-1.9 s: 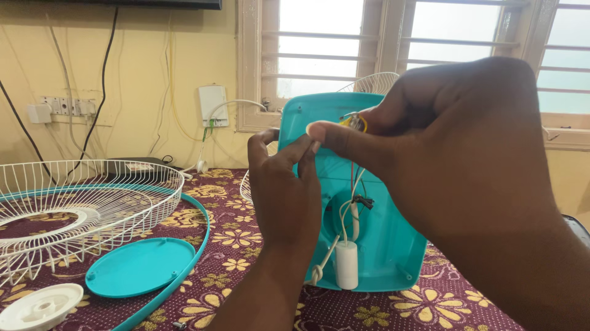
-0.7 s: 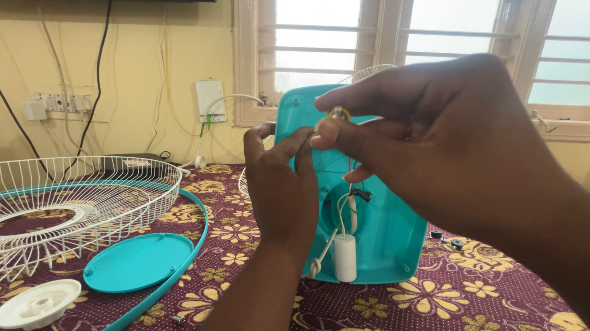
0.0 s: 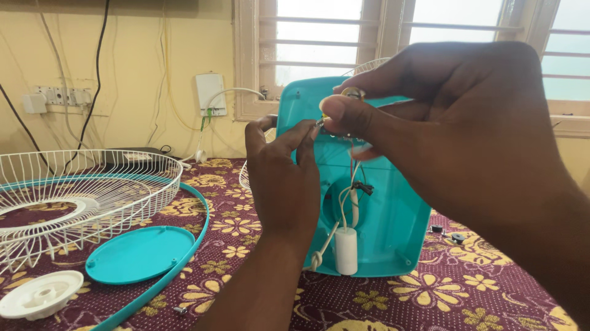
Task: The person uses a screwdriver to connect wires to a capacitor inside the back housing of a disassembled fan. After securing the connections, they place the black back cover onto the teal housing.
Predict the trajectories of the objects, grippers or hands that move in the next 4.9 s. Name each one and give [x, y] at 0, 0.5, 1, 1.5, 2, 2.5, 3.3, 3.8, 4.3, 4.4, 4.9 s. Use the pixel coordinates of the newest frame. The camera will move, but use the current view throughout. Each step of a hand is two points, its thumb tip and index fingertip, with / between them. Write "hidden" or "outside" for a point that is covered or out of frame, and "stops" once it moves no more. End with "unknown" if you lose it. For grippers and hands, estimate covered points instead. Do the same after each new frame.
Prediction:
yellow-handled screwdriver: [347, 97] [345, 111] [334, 127] [330, 124] [344, 114] [354, 118] [352, 113] [360, 110] [425, 171] [422, 216] [410, 256]
left hand: [312, 129]/[313, 123] [309, 131]/[310, 122] [307, 141]/[309, 119] [307, 135]/[313, 123] [312, 130]/[313, 122] [313, 130]/[314, 122] [312, 130]/[315, 121] [314, 130]/[314, 121] [313, 129]/[313, 120] [314, 128]/[314, 120] [318, 132]/[309, 123]
right hand: [339, 107]/[349, 100] [354, 99]/[355, 89] [327, 146]/[342, 128] [312, 133]/[329, 117] [336, 131]/[343, 105] [338, 122]/[379, 116] [340, 132]/[352, 104] [343, 123]/[363, 105] [470, 115]/[448, 132] [474, 153]/[447, 179] [442, 204]/[430, 220]

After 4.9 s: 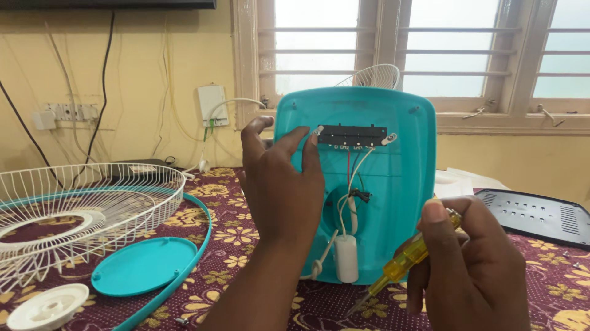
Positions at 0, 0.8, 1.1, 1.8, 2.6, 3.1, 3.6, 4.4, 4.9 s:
yellow-handled screwdriver: [406, 259] [432, 286] [435, 277] [407, 264] [217, 304] hidden hidden [459, 282] [458, 285]
small metal screw: [183, 321] [183, 321] hidden hidden hidden hidden hidden [340, 244] [373, 265]
left hand: [313, 141]/[304, 132] [173, 283]/[147, 239] [125, 292]/[75, 232] outside/[209, 309] outside/[173, 321] outside/[176, 314] [252, 312]/[236, 306] [350, 249]/[324, 221] [375, 281]/[352, 227]
right hand: [435, 208]/[424, 223] [438, 220]/[435, 237] [440, 217]/[440, 228] [402, 235]/[408, 231] [180, 315]/[191, 300] unknown

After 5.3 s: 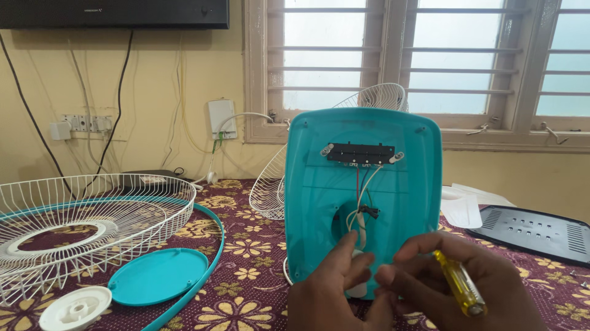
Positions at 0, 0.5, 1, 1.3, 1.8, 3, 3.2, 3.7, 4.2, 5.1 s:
yellow-handled screwdriver: [457, 280] [485, 286] [491, 288] [491, 288] [466, 287] [458, 280] [446, 257] [444, 273] [463, 287] [392, 304]
white cylindrical capacitor: [358, 274] [358, 260] [361, 252] [377, 272] [370, 260] [376, 254] [376, 248] [379, 267] [354, 282] [354, 282]
left hand: [384, 296]/[350, 236] [376, 271]/[335, 263] [374, 255]/[344, 270] [376, 247]/[355, 267] [372, 217]/[334, 226] [375, 232]/[337, 224] [361, 230]/[339, 220] [329, 244]/[315, 241] [284, 256]/[257, 251] [307, 252]/[280, 269]
right hand: [398, 275]/[408, 262] [423, 271]/[439, 267] [426, 268]/[442, 265] [428, 270]/[442, 262] [414, 277]/[419, 252] [395, 266]/[417, 253] [389, 246]/[411, 248] [387, 269]/[420, 271] [398, 296]/[427, 288] [338, 273]/[371, 295]

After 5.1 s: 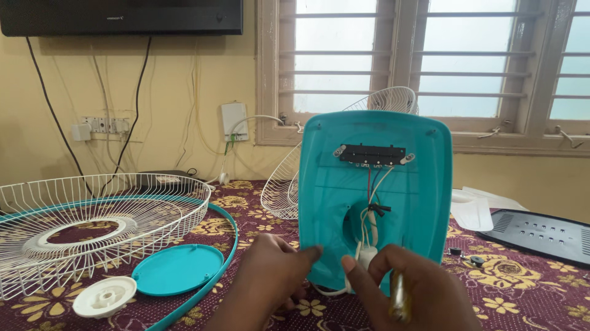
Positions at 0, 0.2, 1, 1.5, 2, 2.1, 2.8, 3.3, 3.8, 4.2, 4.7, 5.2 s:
yellow-handled screwdriver: [399, 296] [406, 247] [320, 225] [467, 192] [345, 308] [340, 302] [353, 288] [383, 288] [382, 277] [380, 294] [498, 251] [472, 251]
knotted white power cord: [348, 283] [348, 283] [348, 283] [348, 283] [348, 283] [335, 278] [351, 274] [371, 275] [364, 270] [361, 279] [368, 280] [370, 271]
left hand: [318, 246]/[292, 262] [258, 206]/[275, 232] [218, 253]/[274, 221] [282, 223]/[273, 239] [311, 263]/[290, 271] [309, 257]/[292, 266] [303, 242]/[288, 258] [303, 242]/[286, 259] [305, 246]/[287, 262] [310, 239]/[283, 254] [358, 282]/[332, 278] [377, 275]/[376, 274]
right hand: [347, 266]/[379, 287] [355, 250]/[365, 253] [279, 244]/[300, 232] [406, 168]/[400, 198] [334, 323]/[366, 304] [328, 317]/[360, 300] [341, 301]/[366, 287] [375, 305]/[388, 297] [370, 286]/[375, 282] [368, 302]/[371, 290] [483, 220]/[451, 236] [441, 221]/[433, 236]

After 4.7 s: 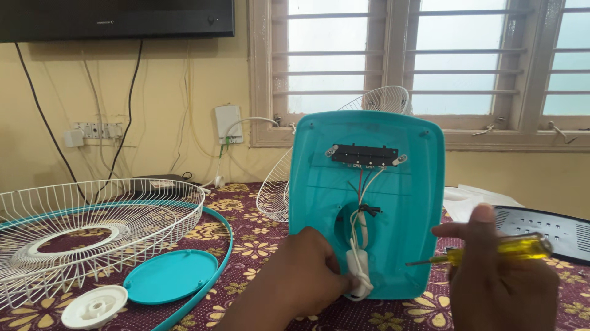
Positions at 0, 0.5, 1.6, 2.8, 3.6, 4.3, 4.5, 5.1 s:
yellow-handled screwdriver: [493, 251] [468, 252] [417, 268] [431, 251] [427, 252] [432, 253] [433, 253] [428, 253]
white cylindrical capacitor: [358, 270] [370, 261] [376, 247] [370, 230] stops
left hand: [354, 285]/[327, 282] [373, 278]/[372, 277] [369, 233]/[357, 259] [368, 215]/[352, 251] [373, 235]/[380, 255] [324, 228]/[371, 243] [312, 237]/[373, 247] [356, 222]/[374, 227]
right hand: [478, 220]/[446, 236] [436, 222]/[428, 236] [381, 269]/[401, 249] [384, 248]/[412, 237] [380, 247]/[411, 236] [389, 251]/[414, 235] [391, 250]/[416, 236] [381, 250]/[412, 240]

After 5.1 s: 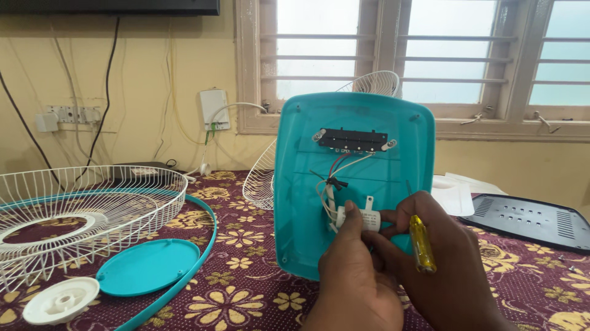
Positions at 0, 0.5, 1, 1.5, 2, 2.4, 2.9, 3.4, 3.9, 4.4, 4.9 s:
yellow-handled screwdriver: [420, 241] [438, 238] [420, 270] [419, 277] [436, 276] [458, 245] [445, 223] [446, 223] [443, 225] [440, 226] [437, 229]
small metal screw: hidden hidden hidden hidden hidden [387, 216] [387, 194] [378, 198] [375, 196] [374, 199] [372, 202]
left hand: [347, 209]/[366, 215] [348, 213]/[362, 212] [350, 210]/[370, 215] [349, 211]/[371, 216] [348, 201]/[369, 214] [357, 201]/[374, 216] [363, 199]/[377, 214] [359, 199]/[374, 213] stops
right hand: [373, 238]/[405, 228] [399, 223]/[418, 223] [367, 265]/[397, 257] [373, 274]/[401, 264] [381, 263]/[415, 257] [400, 226]/[437, 223] [396, 198]/[433, 195] [391, 203]/[431, 199] [390, 205]/[427, 203] [386, 207]/[424, 203] [384, 208]/[422, 207]

